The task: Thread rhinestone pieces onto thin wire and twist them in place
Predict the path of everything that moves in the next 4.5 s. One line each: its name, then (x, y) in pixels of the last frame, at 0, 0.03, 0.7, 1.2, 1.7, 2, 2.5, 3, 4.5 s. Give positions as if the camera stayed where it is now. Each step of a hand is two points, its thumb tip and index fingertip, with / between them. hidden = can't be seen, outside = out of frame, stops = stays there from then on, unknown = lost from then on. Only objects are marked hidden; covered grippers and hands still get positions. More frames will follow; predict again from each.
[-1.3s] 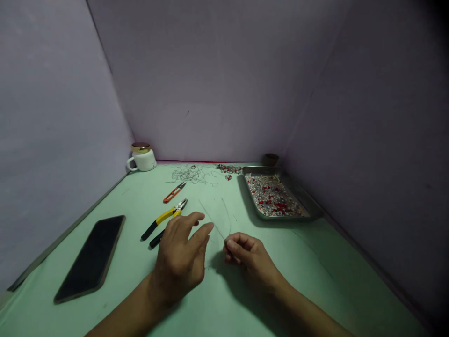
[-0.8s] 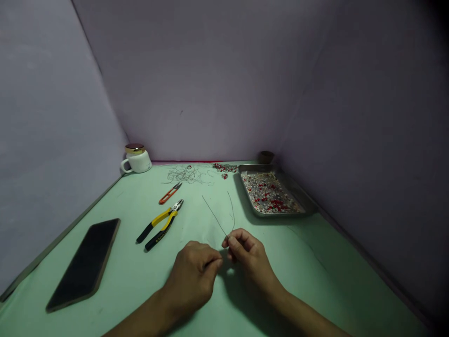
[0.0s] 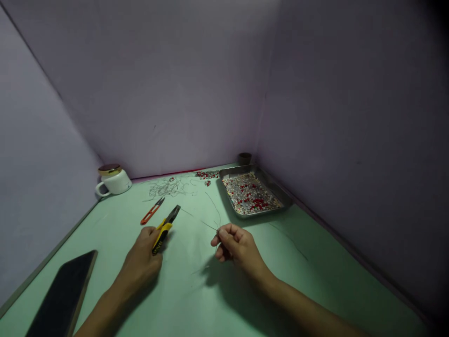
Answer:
yellow-handled pliers: (165, 227) (168, 228) (193, 246) (191, 244) (193, 247) (194, 247) (195, 249) (196, 250) (202, 253)
left hand: (155, 252)/(166, 237) (157, 253)/(170, 236) (171, 264)/(194, 245) (170, 264)/(192, 244) (170, 264)/(193, 246) (172, 267)/(194, 247) (173, 269)/(197, 250) (176, 271)/(199, 248) (187, 279)/(208, 250)
right hand: (217, 228)/(218, 238) (218, 227)/(219, 237) (217, 230)/(219, 241) (218, 231)/(220, 242) (217, 232)/(219, 243) (219, 233)/(221, 243) (220, 234)/(221, 243) (223, 236)/(223, 244) (226, 238)/(223, 242)

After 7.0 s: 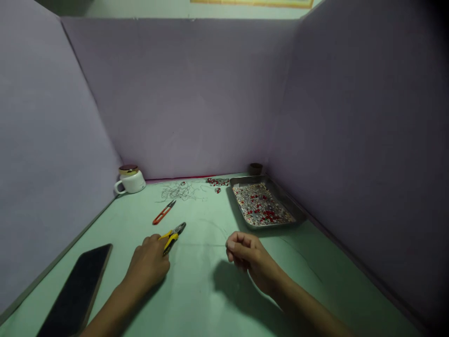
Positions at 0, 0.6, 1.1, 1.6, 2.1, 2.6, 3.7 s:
yellow-handled pliers: (170, 238) (163, 245) stops
thin twisted wire: (224, 243) (214, 307) (210, 299) (210, 292) (212, 291) (209, 288) (215, 271)
left hand: (166, 254)/(173, 247) (210, 294)/(213, 303) (211, 283)/(209, 293) (208, 280)/(207, 283) (210, 278)/(207, 287) (205, 269)/(201, 280) (212, 270)/(208, 278)
right hand: (228, 244)/(231, 250) (217, 300)/(218, 301) (210, 276)/(211, 280) (212, 269)/(216, 285) (214, 269)/(215, 282) (211, 275)/(216, 284) (196, 311)/(201, 315)

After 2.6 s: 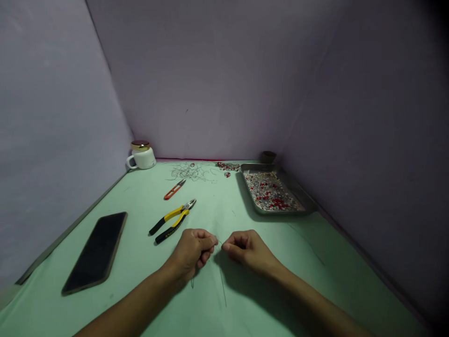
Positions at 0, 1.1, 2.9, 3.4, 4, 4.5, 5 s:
thin twisted wire: (220, 256) (228, 243) (203, 244) (207, 244) (211, 244) (216, 246) (218, 252)
left hand: (217, 240)/(214, 249) (226, 241)/(222, 248) (203, 235)/(206, 245) unknown
right hand: (222, 247)/(226, 255) (209, 274)/(212, 278) unknown

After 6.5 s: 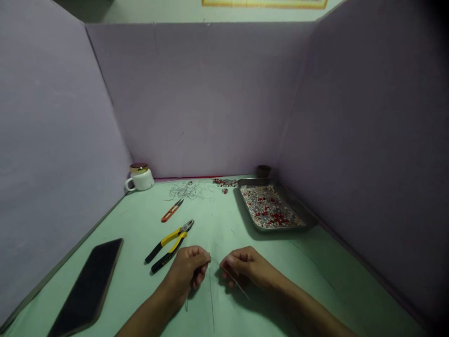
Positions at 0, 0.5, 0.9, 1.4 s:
left hand: (211, 256)/(206, 265) (215, 261)/(211, 269) (206, 257)/(208, 258) (216, 263)/(212, 275)
right hand: (225, 259)/(223, 272) (219, 272)/(224, 279) (221, 265)/(217, 271) (201, 315)/(202, 323)

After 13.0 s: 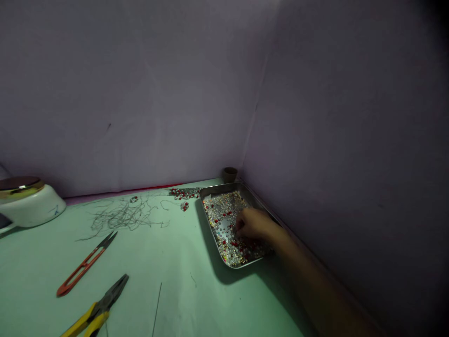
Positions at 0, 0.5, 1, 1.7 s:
small rhinestone piece: hidden hidden (173, 310) (179, 296)
right hand: (241, 236)/(237, 233) (203, 277)/(211, 269) (176, 321)/(182, 300) (180, 301)/(176, 281)

